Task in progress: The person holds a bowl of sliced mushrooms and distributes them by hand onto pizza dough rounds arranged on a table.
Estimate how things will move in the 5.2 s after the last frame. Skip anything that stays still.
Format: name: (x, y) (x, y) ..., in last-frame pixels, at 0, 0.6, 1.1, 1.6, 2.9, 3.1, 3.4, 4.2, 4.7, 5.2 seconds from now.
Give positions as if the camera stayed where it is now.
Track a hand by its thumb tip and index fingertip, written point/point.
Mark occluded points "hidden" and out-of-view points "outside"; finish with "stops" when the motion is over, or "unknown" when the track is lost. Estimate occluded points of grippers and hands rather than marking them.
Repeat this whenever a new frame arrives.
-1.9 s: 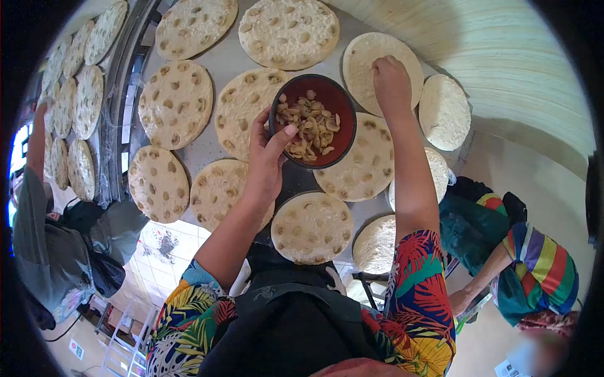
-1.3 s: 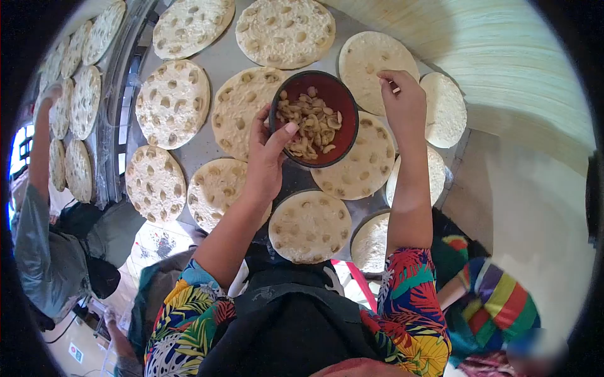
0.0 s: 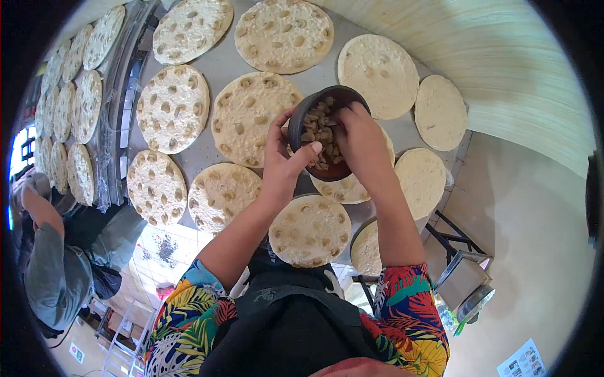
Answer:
red and black bowl of sliced mushrooms: (328, 133) (327, 130) (322, 129) (323, 128) (324, 128) (318, 129) (317, 125) (325, 132) (317, 136) (315, 129)
mushroom slice: hidden (391, 96) (379, 93) stops
left hand: (320, 144)/(294, 110) (310, 139)/(291, 112) (305, 138)/(286, 112) (304, 137)/(287, 114) (305, 132)/(289, 111) (297, 132)/(283, 113) (293, 127)/(283, 109) (317, 145)/(289, 108) (304, 144)/(286, 116) (294, 137)/(280, 112)
right hand: (345, 129)/(343, 120) (391, 97)/(389, 92) (397, 106)/(391, 96) (404, 75)/(402, 71) (403, 52)/(399, 45) (396, 44)/(391, 40) (400, 38)/(401, 35) (315, 145)/(315, 124) (338, 137)/(339, 130) (405, 117)/(405, 108)

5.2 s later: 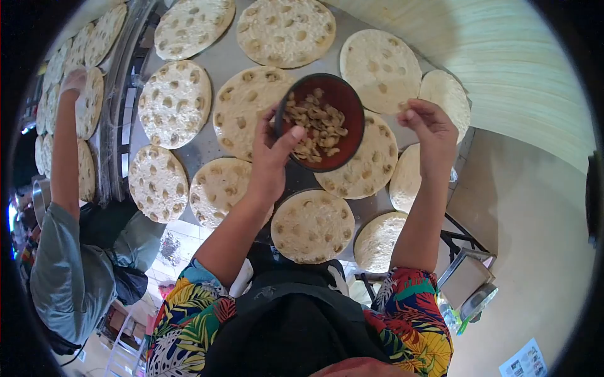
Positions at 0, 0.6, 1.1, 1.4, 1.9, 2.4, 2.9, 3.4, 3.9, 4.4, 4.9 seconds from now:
red and black bowl of sliced mushrooms: (320, 122) (313, 117) (329, 125) (321, 121) (293, 111) (299, 115) (296, 114) (293, 119) (295, 115) (303, 116) (302, 120)
left hand: (299, 128)/(285, 105) (288, 120)/(277, 102) (310, 130)/(293, 103) (300, 126)/(286, 103) (264, 115)/(256, 99) (279, 121)/(264, 100) (279, 123)/(259, 101) (275, 125)/(259, 103) (276, 122)/(260, 103) (287, 122)/(270, 101) (275, 125)/(266, 109)
right hand: (409, 111)/(409, 102) (382, 100)/(385, 95) (337, 127)/(334, 113) (355, 112)/(352, 104) (354, 80)/(356, 77) (327, 121)/(328, 118) (349, 99)/(346, 95) (354, 54)/(354, 54) (332, 82)/(332, 77) (329, 118)/(324, 108) (367, 42)/(364, 37)

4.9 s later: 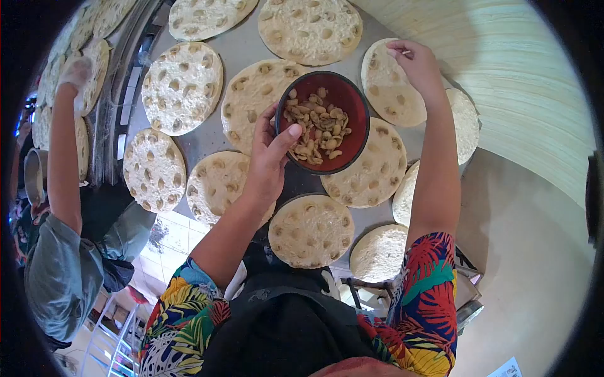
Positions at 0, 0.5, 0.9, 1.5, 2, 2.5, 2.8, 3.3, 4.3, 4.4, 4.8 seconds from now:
red and black bowl of sliced mushrooms: (323, 123) (319, 116) (333, 116) (335, 123) (328, 116) (351, 124) (363, 133) (368, 132) (368, 127) (369, 130) (376, 137)
left hand: (295, 125)/(284, 105) (293, 118)/(281, 99) (322, 124)/(296, 92) (320, 128)/(297, 98) (299, 117)/(287, 99) (325, 122)/(314, 101) (339, 128)/(328, 110) (348, 127)/(335, 109) (355, 126)/(337, 103) (357, 130)/(339, 105) (368, 139)/(347, 107)
right hand: (394, 50)/(391, 45) (387, 41)/(387, 37) (345, 115)/(345, 112) (404, 45)/(405, 41) (408, 39)/(408, 35) (362, 124)/(357, 111) (373, 132)/(374, 120) (444, 72)/(445, 64) (375, 119)/(377, 120) (378, 122)/(379, 123) (391, 122)/(393, 118)

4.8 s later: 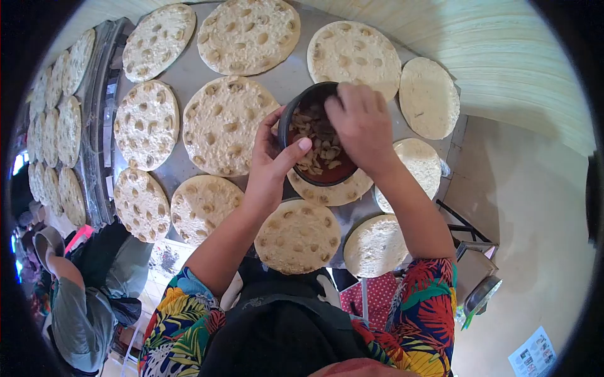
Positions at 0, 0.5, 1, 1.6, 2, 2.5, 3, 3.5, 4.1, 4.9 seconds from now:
red and black bowl of sliced mushrooms: (321, 134) (322, 129) (311, 129) (314, 130) (317, 134) (313, 136) (309, 131) (315, 123) (316, 127) (298, 126)
left hand: (307, 140)/(287, 110) (302, 133)/(284, 109) (286, 133)/(273, 114) (291, 133)/(276, 108) (299, 138)/(279, 111) (296, 140)/(276, 115) (288, 135)/(271, 111) (295, 128)/(276, 105) (299, 131)/(279, 107) (266, 131)/(258, 111)
right hand: (337, 113)/(338, 108) (372, 81)/(379, 79) (392, 61)/(400, 63) (334, 137)/(325, 122) (327, 146)/(324, 132) (346, 129)/(334, 117) (396, 85)/(396, 79) (352, 113)/(353, 103) (361, 116)/(360, 104) (387, 108)/(389, 101)

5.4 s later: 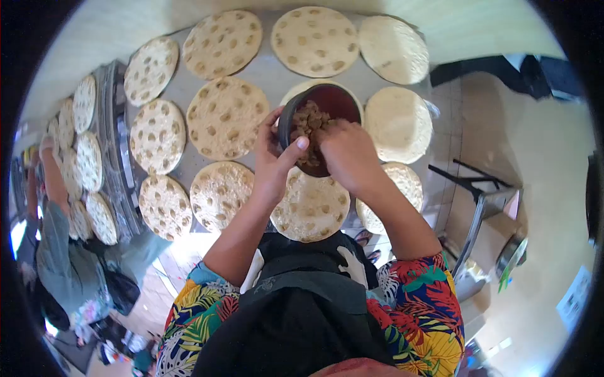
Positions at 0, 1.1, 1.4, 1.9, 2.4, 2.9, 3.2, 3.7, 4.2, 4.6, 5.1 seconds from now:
red and black bowl of sliced mushrooms: (321, 129) (239, 177) (245, 174) (255, 169) (237, 175) (270, 177) (314, 206) (340, 223) (329, 211) (341, 220) (348, 224)
left hand: (304, 138)/(282, 109) (205, 193)/(217, 173) unknown
right hand: (325, 148)/(326, 144) (407, 138)/(408, 133) (415, 130)/(417, 125) (378, 87)/(379, 82) (331, 43)/(330, 41) (296, 181)/(290, 175) (323, 215)/(320, 207) (354, 225)/(352, 217) (398, 205)/(399, 200) (377, 221)/(380, 217) (356, 228)/(356, 222)

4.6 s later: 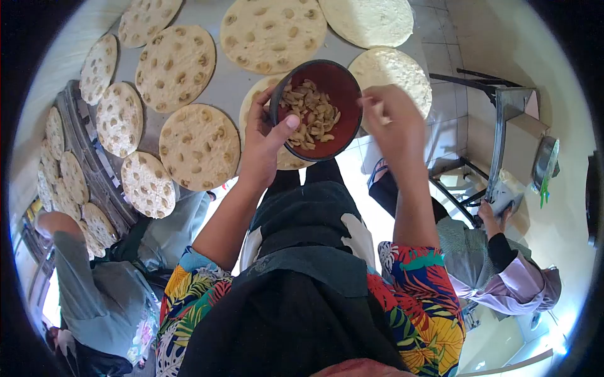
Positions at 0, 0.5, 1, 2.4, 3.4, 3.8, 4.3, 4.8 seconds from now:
red and black bowl of sliced mushrooms: (316, 110) (331, 115) (321, 106) (330, 122) (339, 135) (347, 125) (340, 113) (303, 106)
left hand: (297, 115)/(278, 87) (320, 123)/(294, 89) (304, 113)/(282, 87) (308, 126)/(291, 98) (336, 159)/(302, 108) (338, 135)/(311, 99) (326, 120)/(302, 90) (277, 115)/(262, 94)
right hand: (370, 101)/(372, 94) (345, 121)/(343, 113) (395, 57)/(396, 52) (406, 133)/(408, 129) (326, 147)/(332, 132) (354, 122)/(355, 109) (402, 102)/(396, 92) (378, 89)/(378, 83)

